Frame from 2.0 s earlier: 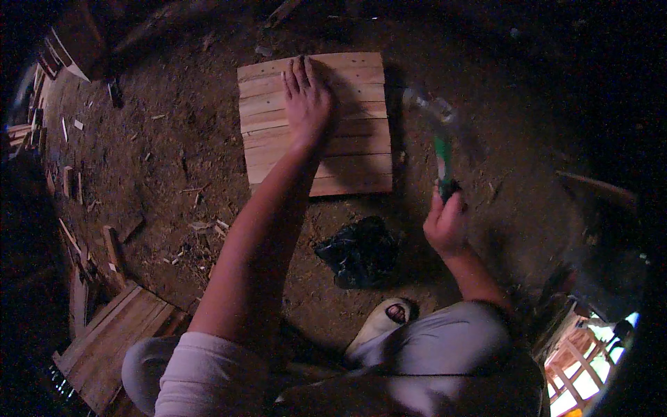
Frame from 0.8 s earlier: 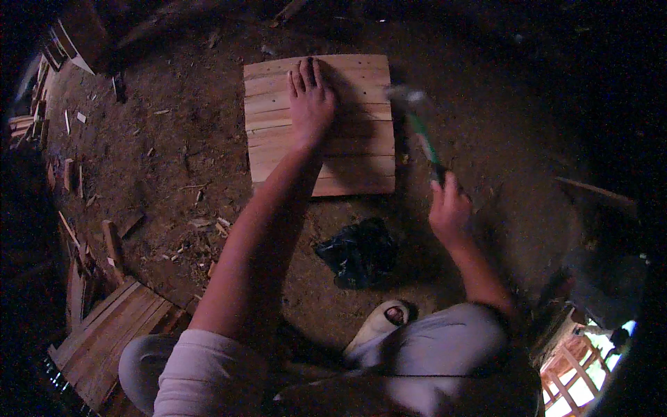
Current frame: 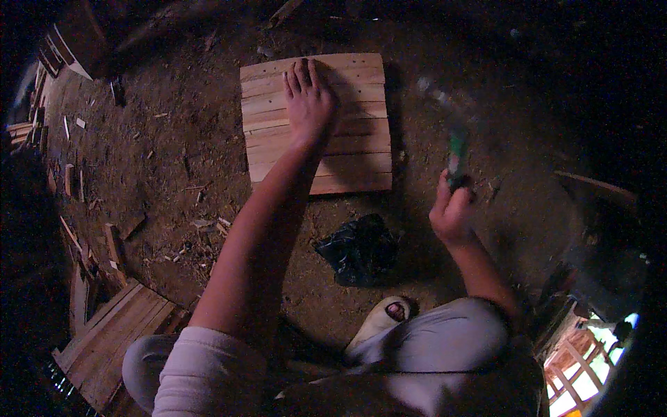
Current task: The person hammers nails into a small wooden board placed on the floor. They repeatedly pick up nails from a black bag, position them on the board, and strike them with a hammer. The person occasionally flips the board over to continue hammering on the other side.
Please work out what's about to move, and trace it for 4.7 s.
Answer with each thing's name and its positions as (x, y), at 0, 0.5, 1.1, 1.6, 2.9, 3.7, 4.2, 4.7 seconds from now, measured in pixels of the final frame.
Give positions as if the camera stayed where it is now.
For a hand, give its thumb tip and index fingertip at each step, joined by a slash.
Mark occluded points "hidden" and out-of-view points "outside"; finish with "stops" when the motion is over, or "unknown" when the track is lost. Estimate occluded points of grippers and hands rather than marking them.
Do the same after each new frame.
green-handled claw hammer: (455, 149) (395, 141) (450, 135) (446, 178) stops
small metal nail: hidden hidden hidden hidden hidden hidden (402, 162) (372, 124)
left hand: (324, 88)/(312, 63) (326, 84)/(312, 58) (323, 83)/(310, 61) (306, 154)/(307, 131) (318, 215)/(325, 197) (329, 193)/(332, 177) (328, 98)/(312, 78) (330, 102)/(316, 77)
right hand: (441, 181)/(448, 174) (420, 177)/(423, 171) (451, 187)/(461, 172) (458, 214)/(467, 203) (370, 269)/(372, 266) (380, 268)/(379, 259) (411, 163)/(415, 159) (377, 123)/(383, 118)

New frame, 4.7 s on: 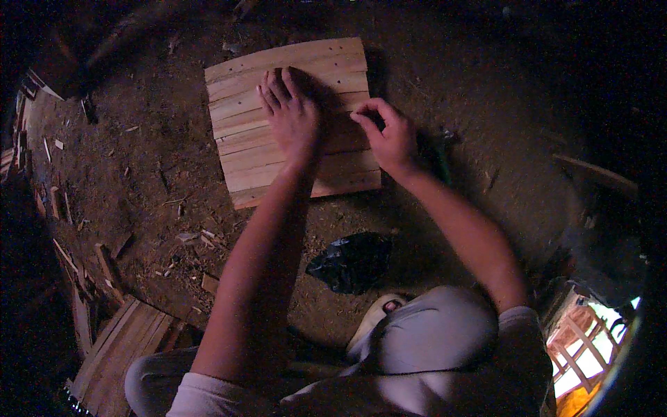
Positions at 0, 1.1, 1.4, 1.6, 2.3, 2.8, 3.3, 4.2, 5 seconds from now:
green-handled claw hammer: (445, 167) (445, 167) (445, 167) (445, 167) (445, 167) (445, 167) (441, 172) (395, 151) (416, 154)
left hand: (304, 96)/(286, 71) (298, 97)/(282, 73) (302, 95)/(288, 73) (299, 106)/(291, 80) (337, 138)/(340, 101) (341, 126)/(339, 108) (347, 123)/(343, 120) (345, 124)/(345, 117) (346, 125)/(348, 115)
right hand: (357, 115)/(363, 109) (353, 117)/(360, 110) (354, 121)/(359, 114) (350, 122)/(355, 112) (355, 124)/(352, 108) (365, 125)/(363, 110) (448, 209)/(459, 200) (422, 204)/(429, 186) (425, 216)/(436, 198)

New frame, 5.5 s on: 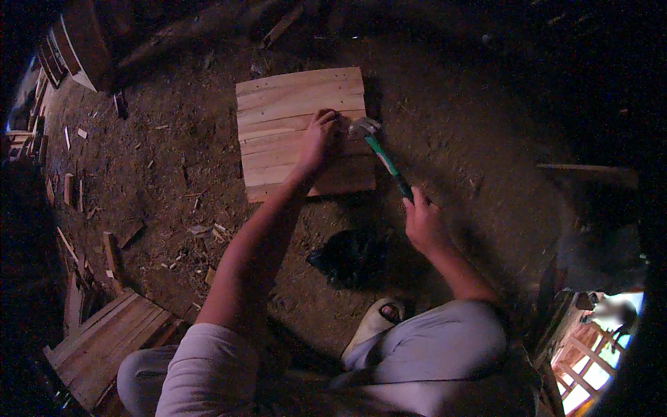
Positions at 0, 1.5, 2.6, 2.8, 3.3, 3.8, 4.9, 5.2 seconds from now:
green-handled claw hammer: (388, 163) (397, 162) (396, 150) (385, 158) (398, 156) (393, 162) (425, 168) (432, 163)
left hand: (341, 131)/(343, 127) (321, 114)/(307, 88) (321, 114)/(312, 89) (320, 114)/(311, 89) (322, 113)/(313, 88) (287, 104)/(263, 88) (285, 107)/(266, 88) (284, 109)/(265, 87)
right hand: (408, 204)/(413, 191) (408, 204)/(416, 191) (410, 197)/(417, 184) (402, 199)/(408, 186) (407, 203)/(415, 196) (412, 208)/(418, 197) (414, 205)/(418, 198) (419, 204)/(426, 198)

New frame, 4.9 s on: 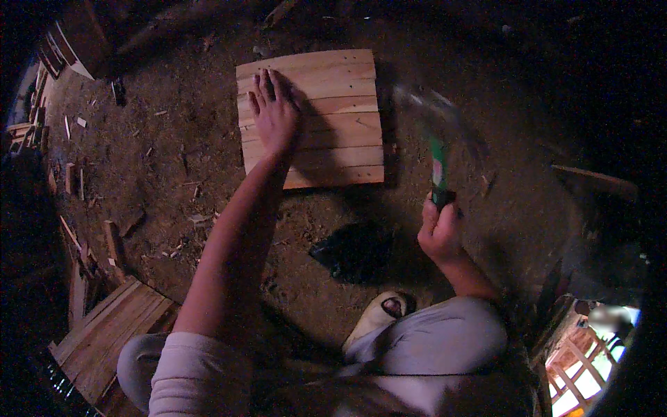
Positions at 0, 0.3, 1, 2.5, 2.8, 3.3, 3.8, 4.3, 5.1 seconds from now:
green-handled claw hammer: (439, 165) (447, 160) (429, 139) (437, 188) stops
small metal nail: hidden hidden hidden hidden hidden (391, 247) (407, 234) (416, 212) (380, 150)
left hand: (291, 91)/(271, 71) (290, 94)/(270, 70) (284, 93)/(269, 69) (300, 286)/(306, 273) (325, 290)/(334, 271) (369, 297)/(369, 286) (397, 229)/(396, 224) (325, 119)/(322, 109) (348, 133)/(350, 123)
right hand: (425, 204)/(430, 197) (430, 203)/(438, 197) (426, 190)/(432, 182) (381, 253)/(383, 253) (389, 256)/(391, 252) (400, 243)/(403, 237) (421, 229)/(416, 224) (420, 206)/(420, 202) (395, 189)/(383, 165)

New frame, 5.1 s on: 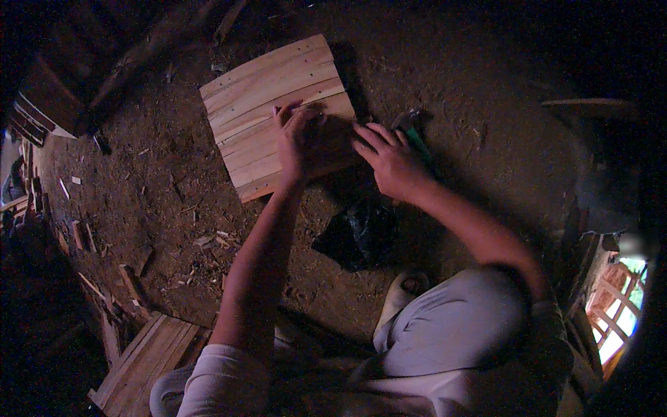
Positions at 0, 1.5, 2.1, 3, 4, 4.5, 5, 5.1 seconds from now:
green-handled claw hammer: (420, 146) (401, 136) (378, 142) (374, 145) (402, 141) (381, 147) (410, 128) (419, 143)
small metal nail: (353, 129) hidden hidden hidden hidden hidden (333, 125) (333, 125)
left hand: (318, 122)/(318, 112) (327, 127)/(325, 118) (325, 127)/(323, 117) (324, 128)/(325, 116) (276, 106)/(248, 92) stops
right hand: (379, 164)/(361, 143) (428, 177)/(430, 159) (411, 180)/(414, 168) (407, 180)/(411, 171) (421, 189)/(423, 182) (411, 183)/(415, 176) stops

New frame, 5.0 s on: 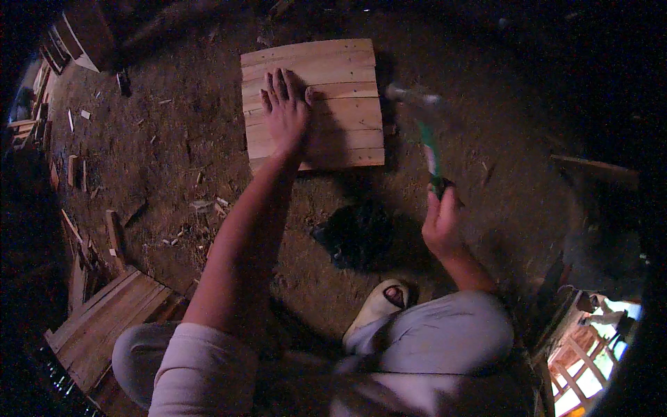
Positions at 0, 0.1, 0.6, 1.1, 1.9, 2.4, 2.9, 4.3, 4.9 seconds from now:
green-handled claw hammer: (430, 149) (435, 165) (403, 155) (427, 170) (393, 148) (431, 152) (395, 147) (405, 137) (431, 177)
right hand: (426, 196)/(432, 192) (423, 198)/(428, 193) (413, 193)/(418, 186) (418, 194)/(423, 193) (410, 184)/(416, 180) (422, 193)/(428, 192) (407, 180)/(413, 181) (417, 176)/(423, 173) (370, 243)/(367, 235)

